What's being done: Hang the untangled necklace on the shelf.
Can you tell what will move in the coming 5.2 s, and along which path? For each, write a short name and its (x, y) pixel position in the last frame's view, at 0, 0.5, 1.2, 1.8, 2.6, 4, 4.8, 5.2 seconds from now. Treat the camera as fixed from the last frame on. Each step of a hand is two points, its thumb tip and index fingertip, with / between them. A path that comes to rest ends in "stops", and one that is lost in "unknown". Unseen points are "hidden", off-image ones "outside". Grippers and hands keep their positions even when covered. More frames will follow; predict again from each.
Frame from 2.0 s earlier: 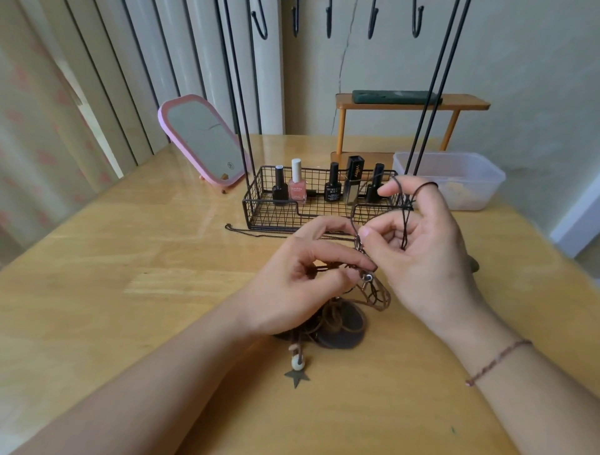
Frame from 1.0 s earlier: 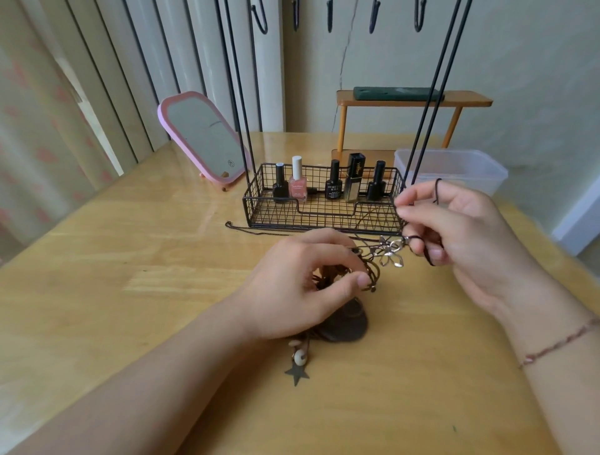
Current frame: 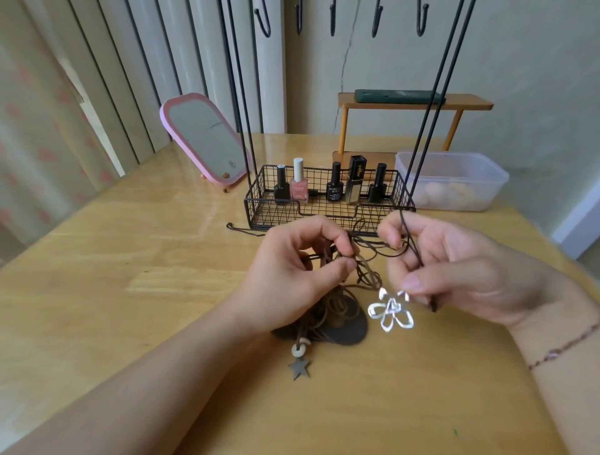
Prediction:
tangled bunch of brown cord necklaces: (330, 305) (304, 286) (313, 292) (309, 295) (312, 298) (315, 303) (333, 342) (314, 320)
black cord necklace with flower pendant: (398, 272) (399, 247) (380, 244) (364, 230) (380, 245) (376, 247) (396, 285) (364, 252)
left hand: (353, 263)/(350, 257) (297, 233)/(296, 222) (331, 231)/(332, 204) (330, 220)/(345, 203) (339, 247)/(342, 243) (341, 256)/(336, 267) (362, 293)/(358, 310) (334, 241)/(320, 266)
right hand: (405, 292)/(402, 244) (397, 239)/(449, 273) (350, 246)/(352, 248) (368, 222)/(364, 247) (349, 251)/(345, 253) (357, 256)/(344, 249) (371, 223)/(371, 236) (340, 257)/(344, 270)

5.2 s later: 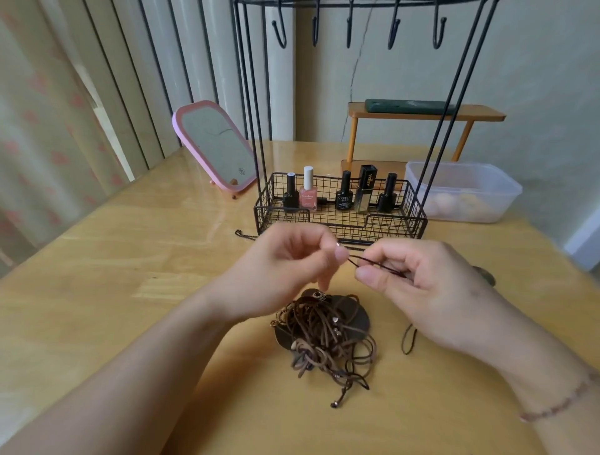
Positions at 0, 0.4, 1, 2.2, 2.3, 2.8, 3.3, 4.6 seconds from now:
tangled bunch of brown cord necklaces: (325, 333) (325, 333) (325, 333) (326, 302) (328, 301) (329, 313) (313, 278) (311, 292)
black cord necklace with flower pendant: (380, 265) (341, 242) (295, 271) stops
left hand: (348, 253)/(333, 278) (223, 218)/(217, 237) (286, 229)/(269, 227) (325, 232)/(340, 250) (312, 224)/(316, 254) (350, 264)/(356, 270) (301, 200)/(302, 192) (288, 210)/(287, 214)
right hand: (354, 269)/(357, 283) (418, 236)/(418, 255) (363, 314)/(374, 313) (390, 234)/(375, 230) (390, 233)/(373, 230) (377, 242)/(377, 225) (328, 291)/(341, 226) (319, 276)/(324, 269)

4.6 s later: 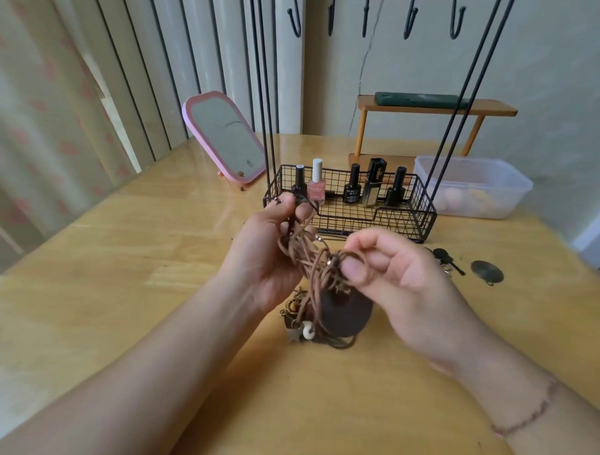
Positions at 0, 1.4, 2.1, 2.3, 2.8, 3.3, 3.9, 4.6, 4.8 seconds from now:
tangled bunch of brown cord necklaces: (322, 281) (365, 285) (357, 298) (354, 285) (332, 265) (343, 301) (376, 266) (341, 281) (341, 280)
dark cord necklace with rectangular silver pendant: hidden hidden hidden hidden (407, 252) (410, 287) (439, 290) (435, 285) (416, 295)
left hand: (299, 201)/(298, 204) (320, 219)/(324, 213) (385, 263)/(350, 266) (349, 271)/(352, 268) (308, 237)/(313, 240) (343, 262)/(346, 273) (406, 281)/(366, 259) (350, 265)/(368, 246) (357, 241)/(371, 229)
right hand: (332, 265)/(336, 259) (394, 236)/(376, 246) (381, 285)/(359, 197) (380, 284)/(357, 208) (398, 263)/(383, 244) (377, 259)/(363, 270) (414, 225)/(405, 261) (403, 231)/(408, 263) (391, 247)/(380, 256)

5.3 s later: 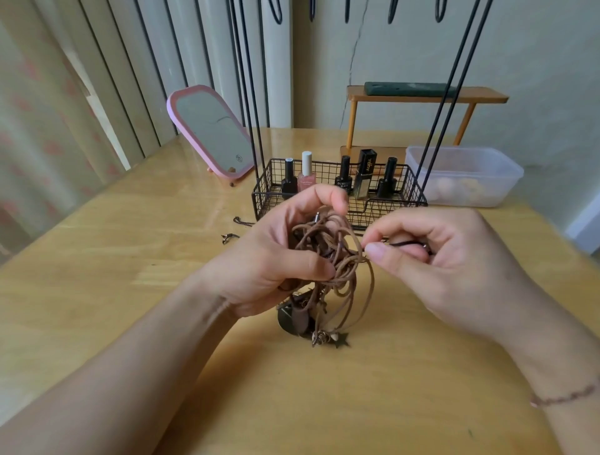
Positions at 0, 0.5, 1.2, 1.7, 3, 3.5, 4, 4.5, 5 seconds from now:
tangled bunch of brown cord necklaces: (330, 267) (322, 272) (348, 261) (332, 267) (335, 266) (342, 271) (343, 281) (332, 256) (332, 233)
dark cord necklace with rectangular silver pendant: (417, 246) (402, 248) (421, 304) (421, 298) (408, 242) (394, 221) (394, 262) (413, 285) (399, 313)
left hand: (337, 280)/(350, 217) (338, 238)/(352, 203) (375, 266)/(342, 230) (334, 229)/(346, 203) (339, 227)/(347, 228) (345, 232)/(348, 229) (356, 243)/(357, 234) (340, 226)/(343, 212) (342, 239)/(350, 206)
right hand: (366, 251)/(362, 259) (355, 261)/(347, 253) (367, 224)/(371, 263) (369, 231)/(377, 259) (437, 210)/(425, 251) (408, 197)/(398, 216) (406, 201)/(412, 217) (369, 217)/(375, 288) (350, 239)/(340, 261)

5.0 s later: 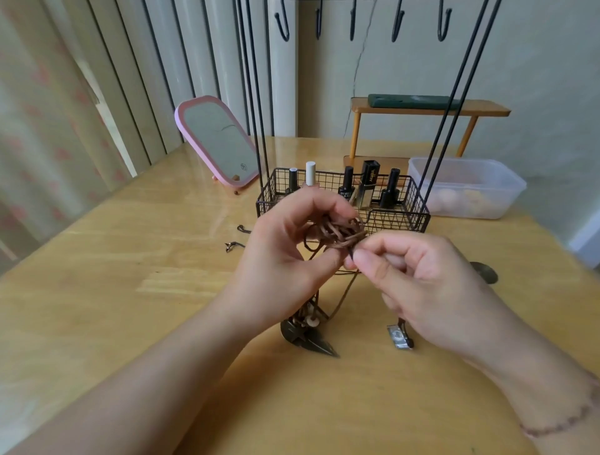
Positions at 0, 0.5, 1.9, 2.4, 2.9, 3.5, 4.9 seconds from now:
tangled bunch of brown cord necklaces: (336, 244) (328, 271) (342, 288) (346, 289) (344, 298) (343, 301) (342, 311)
dark cord necklace with rectangular silver pendant: (401, 326) (408, 311) (412, 308) (411, 302) (402, 306) (405, 316) (386, 317)
left hand: (345, 250)/(354, 218) (334, 218)/(335, 240) (353, 245)/(334, 213) (352, 254)/(344, 221) (359, 252)/(355, 240) (340, 249)/(338, 251) (359, 252)/(359, 252)
right hand: (354, 251)/(343, 272) (368, 246)/(355, 239) (379, 241)/(365, 218) (371, 254)/(372, 237) (371, 259)/(377, 247) (360, 261)/(368, 259) (372, 248)/(366, 261)

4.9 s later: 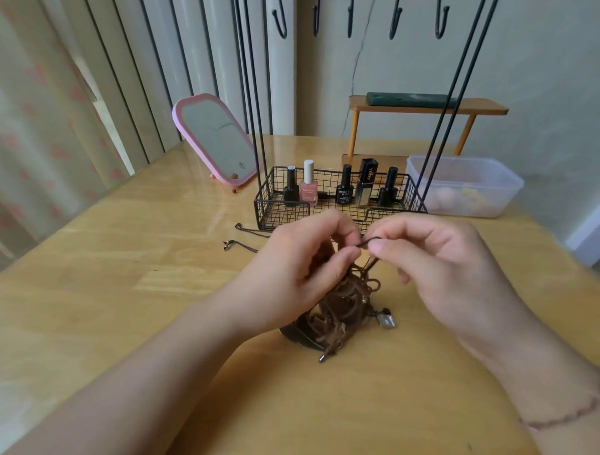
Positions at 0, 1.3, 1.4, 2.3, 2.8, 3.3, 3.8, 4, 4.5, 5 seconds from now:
tangled bunch of brown cord necklaces: (339, 308) (338, 320) (338, 318) (348, 312) (341, 306) (335, 297) (325, 281) (326, 281) (337, 284) (337, 282)
dark cord necklace with rectangular silver pendant: (382, 314) (377, 257) (377, 258) (361, 271) (390, 256) (446, 282) (442, 323) (443, 325) (441, 284) (412, 281)
left hand: (356, 249)/(356, 249) (357, 275)/(350, 284) (355, 270)/(350, 280) (380, 321)/(339, 305) (373, 310)/(352, 304) (346, 275)/(359, 273) (337, 234)/(356, 239) (338, 224)/(360, 254) (294, 229)/(314, 228) (356, 240)/(352, 239)
right hand: (369, 245)/(363, 259) (380, 227)/(402, 263) (377, 226)/(400, 262) (370, 231)/(375, 286) (440, 198)/(441, 228) (438, 177)/(439, 243) (384, 235)/(377, 253) (370, 237)/(371, 243) (422, 206)/(412, 237) (412, 228)/(400, 256)

